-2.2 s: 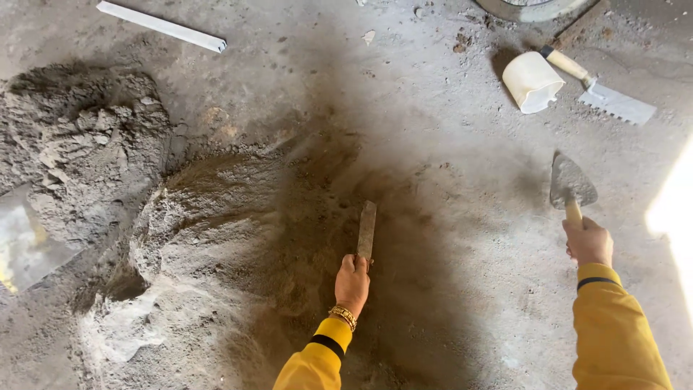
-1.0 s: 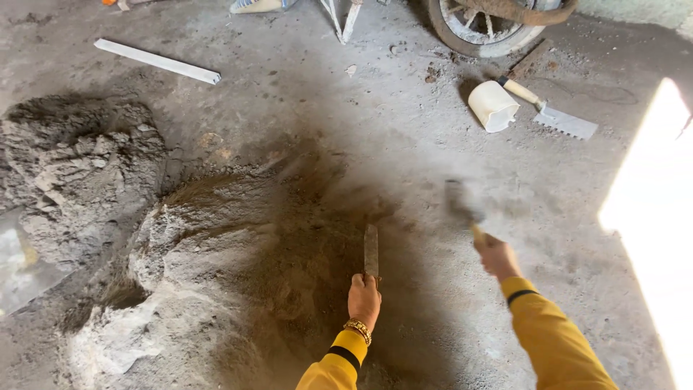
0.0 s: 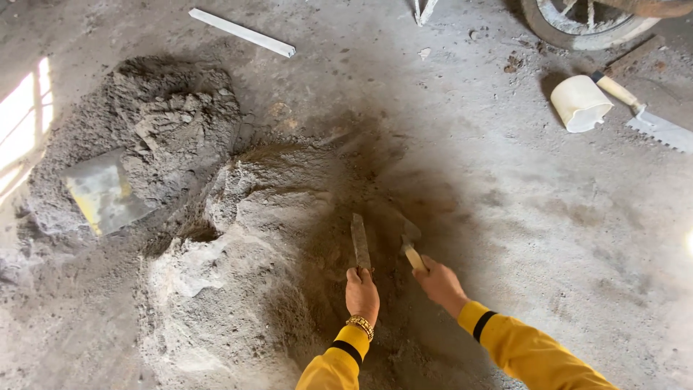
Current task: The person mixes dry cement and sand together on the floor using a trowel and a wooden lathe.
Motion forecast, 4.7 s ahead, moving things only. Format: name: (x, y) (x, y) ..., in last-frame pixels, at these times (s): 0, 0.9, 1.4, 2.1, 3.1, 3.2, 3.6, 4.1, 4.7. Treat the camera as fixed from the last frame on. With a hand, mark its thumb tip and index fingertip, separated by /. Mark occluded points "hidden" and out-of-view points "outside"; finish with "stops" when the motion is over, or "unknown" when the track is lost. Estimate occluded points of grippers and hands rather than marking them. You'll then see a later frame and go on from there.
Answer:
pointed trowel with wooden handle: (406, 236) (382, 196) (389, 199) (394, 196) (397, 197) (400, 194) (426, 197) (373, 181) (390, 225)
short flat wooden lath: (360, 243) (325, 240) (349, 235) (355, 242) (359, 244) (357, 244) (352, 245) (344, 246) (350, 228)
left hand: (363, 268)/(362, 274) (327, 263)/(326, 270) (351, 263)/(349, 266) (357, 270)/(355, 272) (359, 272)/(360, 275) (358, 273)/(359, 276) (354, 275)/(357, 277) (346, 274)/(349, 281) (350, 259)/(349, 262)
right hand: (414, 270)/(414, 264) (400, 237)/(404, 216) (402, 239)/(406, 217) (407, 233)/(412, 213) (406, 222)/(404, 224) (409, 220)/(408, 224) (433, 222)/(436, 219) (396, 225)/(402, 206) (414, 266)/(420, 255)

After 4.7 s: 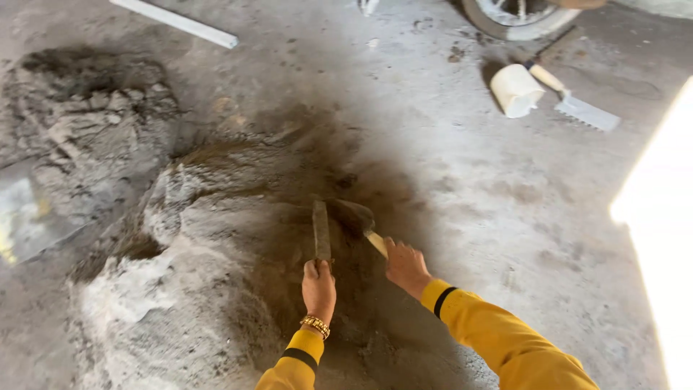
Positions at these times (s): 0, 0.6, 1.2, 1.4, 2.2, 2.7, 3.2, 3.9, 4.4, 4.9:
pointed trowel with wooden handle: (361, 222) (518, 211) (338, 211) (285, 223) (360, 251) (242, 240) (251, 244) (228, 266) (249, 282) (232, 262)
short flat wooden lath: (322, 231) (348, 248) (304, 268) (292, 275) (192, 304) (216, 286) (193, 288) (220, 282) hidden hidden
left hand: (325, 261)/(325, 264) (348, 268)/(353, 273) (312, 300)/(317, 305) (302, 304)/(306, 308) (196, 328)/(207, 327) (223, 315)/(221, 316) (193, 317)/(198, 319) (226, 298)/(218, 309) (235, 302)/(229, 305) (234, 301)/(229, 302)
right hand: (389, 258)/(393, 247) (493, 235)/(506, 232) (345, 249)/(345, 229) (325, 256)/(320, 231) (359, 284)/(362, 277) (287, 277)/(282, 247) (296, 263)/(282, 244) (235, 285)/(235, 247) (280, 300)/(273, 291) (230, 258)/(237, 254)

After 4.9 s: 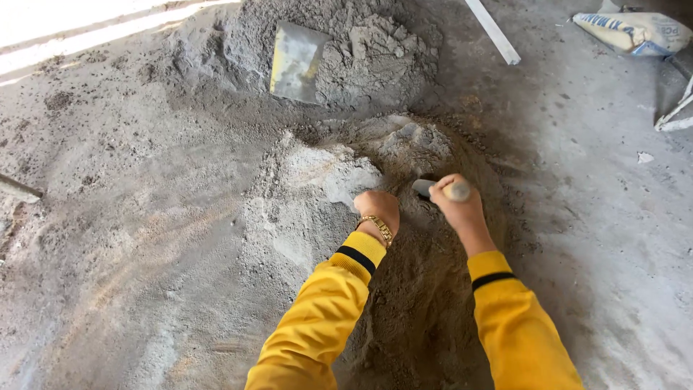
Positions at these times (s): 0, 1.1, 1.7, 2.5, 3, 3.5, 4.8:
pointed trowel with wooden handle: (435, 190) (459, 179) (456, 197) (454, 167) (456, 195) (446, 186) (446, 186)
right hand: (438, 186)/(444, 187) (460, 209)/(458, 194) (461, 215)/(461, 202) (462, 199)/(460, 186) (474, 214)/(475, 202) (456, 209)/(459, 193) (462, 212)/(467, 199)

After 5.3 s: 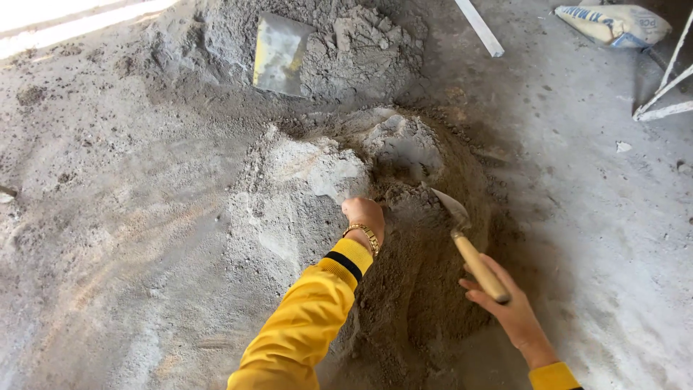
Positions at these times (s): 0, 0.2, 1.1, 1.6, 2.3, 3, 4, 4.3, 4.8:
pointed trowel with wooden handle: (458, 224) (441, 224) (417, 223) (430, 226) (502, 293) (436, 200) (473, 224) (455, 178) (489, 325)
short flat wooden lath: (383, 202) (370, 203) (363, 211) (377, 204) (364, 204) (386, 214) (374, 202) (386, 195) (377, 188)
left hand: (368, 224)/(360, 224) (362, 233)/(359, 234) (349, 241)/(342, 241) (364, 228)/(359, 227) (353, 225)/(343, 234) (380, 232)/(370, 242) (370, 221)/(363, 233) (375, 215)/(368, 231) (369, 209)/(361, 222)
right hand: (478, 282)/(483, 250) (441, 288)/(451, 264) (428, 271)/(435, 269) (434, 281)/(434, 284) (489, 322)/(478, 329) (436, 255)/(438, 261) (465, 255)/(462, 260) (448, 243)/(453, 235) (456, 332)/(452, 338)

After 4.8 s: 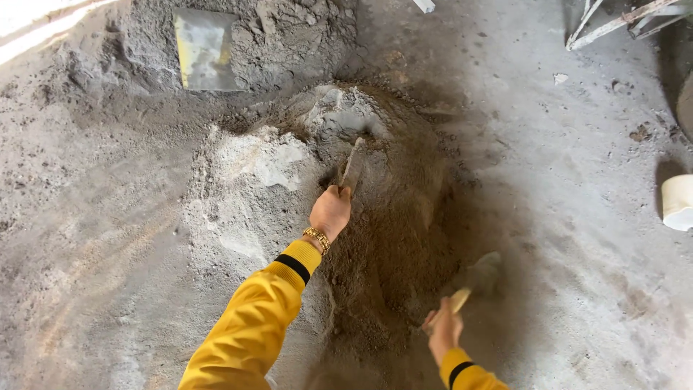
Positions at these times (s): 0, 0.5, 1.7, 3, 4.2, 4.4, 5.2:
pointed trowel with wooden handle: (478, 281) (425, 190) (412, 166) (382, 131) (407, 147) (396, 161) (403, 161)
short flat wooden lath: (352, 166) (350, 170) (357, 165) (345, 174) (361, 150) (355, 166) (351, 166)
left hand: (347, 187)/(342, 202) (348, 194)/(343, 207) (351, 189)/(344, 200) (344, 191)/(338, 199) (337, 193)/(334, 177) (344, 181)/(335, 180) (343, 171)/(332, 175)
right hand: (448, 292)/(445, 299) (411, 232)/(413, 234) (418, 205)/(419, 209) (405, 199)/(417, 171) (434, 213)/(429, 182) (443, 211)/(439, 178) (456, 212)/(450, 180)

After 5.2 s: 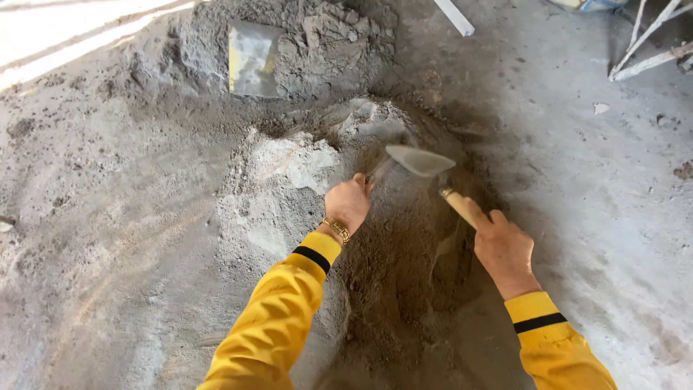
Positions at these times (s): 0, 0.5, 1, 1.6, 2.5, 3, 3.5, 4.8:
pointed trowel with wooden handle: (431, 170) (469, 153) (450, 150) (524, 242) (459, 233) (490, 169) (467, 216) (408, 146)
short flat wooden lath: (378, 172) (388, 157) (413, 175) (434, 196) (412, 195) (400, 178) (391, 187) (363, 159)
left hand: (370, 176)/(359, 180) (374, 181)/(364, 188) (396, 194)/(390, 198) (412, 214)/(399, 216) (392, 212)/(382, 218) (382, 204)/(372, 213) (374, 209)/(365, 218) (348, 183)/(359, 194)
right hand: (482, 225)/(479, 192) (471, 224)/(483, 200) (465, 226)/(469, 206) (493, 284)/(499, 296) (446, 263)/(443, 269) (471, 234)/(478, 235) (459, 245)/(459, 250) (424, 226)/(435, 199)

